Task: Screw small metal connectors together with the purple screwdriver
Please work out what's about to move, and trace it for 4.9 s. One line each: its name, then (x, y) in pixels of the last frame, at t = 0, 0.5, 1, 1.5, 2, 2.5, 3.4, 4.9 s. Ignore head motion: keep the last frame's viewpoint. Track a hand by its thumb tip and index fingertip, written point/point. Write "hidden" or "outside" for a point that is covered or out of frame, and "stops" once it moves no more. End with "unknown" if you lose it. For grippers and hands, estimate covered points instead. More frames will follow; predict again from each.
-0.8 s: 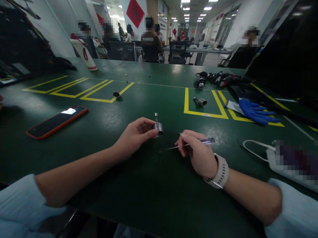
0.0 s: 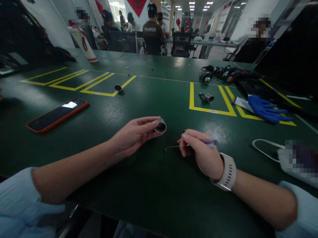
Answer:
purple screwdriver: (198, 144) (196, 149) (197, 150) (197, 148) (200, 149) (200, 150) (186, 169) (188, 161)
silver metal connector: (160, 126) (160, 126) (161, 127) (166, 134) (167, 134) (164, 130) (161, 132) (162, 132)
tiny metal ring screw: (165, 149) (165, 149) (165, 149) (165, 148) (165, 146) (165, 144) hidden (156, 161)
left hand: (158, 123)/(162, 119) (158, 123)/(163, 120) (159, 126)/(162, 120) (164, 133)/(168, 128) (165, 134)/(168, 128) (162, 131)/(165, 123) (165, 140)/(165, 128) (161, 138)/(166, 125)
right hand: (182, 134)/(183, 150) (179, 138)/(180, 154) (179, 139)/(180, 156) (179, 138)/(180, 153) (182, 138)/(183, 155) (183, 138)/(183, 155) (170, 157)/(170, 164) (166, 150)/(172, 169)

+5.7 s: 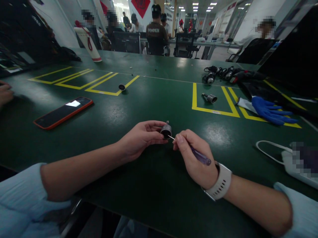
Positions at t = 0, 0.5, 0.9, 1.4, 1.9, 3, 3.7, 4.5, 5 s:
purple screwdriver: (192, 150) (192, 150) (189, 151) (192, 136) (191, 142) (189, 140) (191, 142) (187, 145) (184, 150)
left hand: (166, 138)/(170, 126) (165, 137)/(168, 124) (167, 139)/(168, 125) (164, 132)/(166, 121) (165, 130)/(166, 122) (164, 130)/(163, 121) (166, 133)/(164, 120) (166, 131)/(164, 119) (165, 130)/(163, 120)
right hand: (177, 137)/(175, 150) (178, 137)/(175, 149) (174, 140)/(174, 151) (182, 125)/(178, 136) (179, 131)/(175, 143) (177, 132)/(171, 142) (178, 133)/(173, 141) (174, 137)/(170, 145) (173, 141)/(169, 148)

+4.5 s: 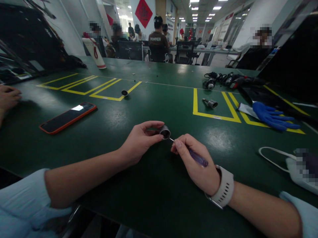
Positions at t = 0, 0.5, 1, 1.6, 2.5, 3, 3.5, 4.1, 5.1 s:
purple screwdriver: (189, 151) (186, 156) (182, 164) (181, 167) (183, 167) (182, 164) (182, 165) (184, 165) (216, 126)
left hand: (167, 137)/(165, 125) (167, 136)/(165, 125) (165, 135)/(167, 127) (167, 136)/(165, 129) stops
right hand: (175, 143)/(172, 151) (175, 147)/(171, 154) (170, 154)/(170, 163) (169, 157)/(169, 167) (170, 157)/(171, 168) (170, 156)/(170, 165) (169, 157)/(170, 166) (170, 155)/(175, 167) (203, 115)/(210, 129)

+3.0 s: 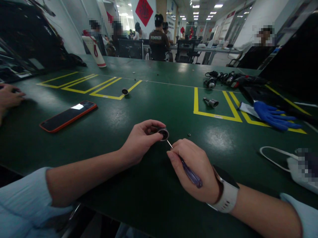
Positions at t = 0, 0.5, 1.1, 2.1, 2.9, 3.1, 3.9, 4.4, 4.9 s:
purple screwdriver: (183, 163) (182, 164) (184, 164) (218, 125) (212, 126) (208, 128) (199, 158) (194, 166) (191, 169)
silver metal connector: (163, 134) (163, 135) (164, 137) (166, 133) (170, 133) (172, 134) (170, 138) (165, 139) (165, 138)
tiny metal ring screw: (189, 134) (189, 134) (189, 134) (189, 134) (188, 137) (180, 131) hidden hidden hidden
left hand: (168, 136)/(166, 127) (167, 136)/(166, 129) (167, 138)/(167, 130) (164, 135)/(168, 128) (169, 139)/(171, 126) (172, 140)/(172, 126) (172, 140)/(173, 130) (169, 138)/(170, 131) (169, 139)/(171, 132)
right hand: (171, 155)/(171, 164) (169, 155)/(171, 165) (170, 154)/(176, 165) (204, 114)/(211, 128) (198, 118)/(204, 128) (200, 115)/(206, 130) (182, 144)/(183, 157) (177, 151)/(180, 165) (175, 153)/(179, 167)

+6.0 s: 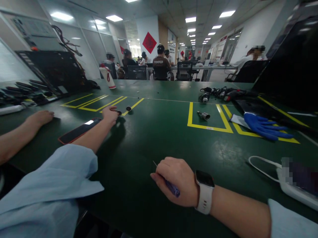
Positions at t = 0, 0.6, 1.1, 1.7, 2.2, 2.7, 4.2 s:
purple screwdriver: (166, 181) (166, 181) (173, 181) (172, 184) (172, 172) (185, 157) (181, 150)
silver metal connector: (118, 113) (125, 111) stops
silver metal connector: (204, 116) (204, 116) (204, 116) (205, 118) (167, 144) (164, 142) (158, 138)
left hand: (120, 105)/(118, 104) (126, 106)/(124, 105) (140, 103)/(139, 94) (206, 122)/(208, 117) (170, 164)/(179, 161) (160, 154)/(172, 151) (162, 146)/(165, 133)
right hand: (154, 177)/(161, 183) (153, 177)/(159, 184) (159, 175)/(162, 181) (158, 181)/(157, 181) (164, 174)/(160, 169) (177, 161)/(173, 152) (172, 145)/(172, 158)

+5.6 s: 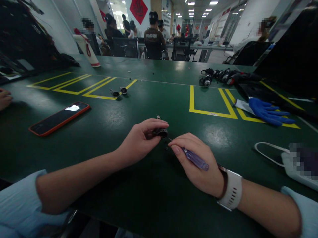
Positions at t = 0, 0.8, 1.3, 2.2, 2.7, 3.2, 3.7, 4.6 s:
purple screwdriver: (185, 152) (184, 154) (183, 156) (190, 144) (192, 145) (193, 145) (184, 155) (188, 159)
right hand: (174, 149)/(168, 152) (172, 153)/(164, 152) (170, 155)/(163, 153) (176, 139)/(176, 151) (178, 140)/(179, 156) (180, 141)/(178, 154) (172, 152)/(165, 153) (174, 155)/(168, 159)

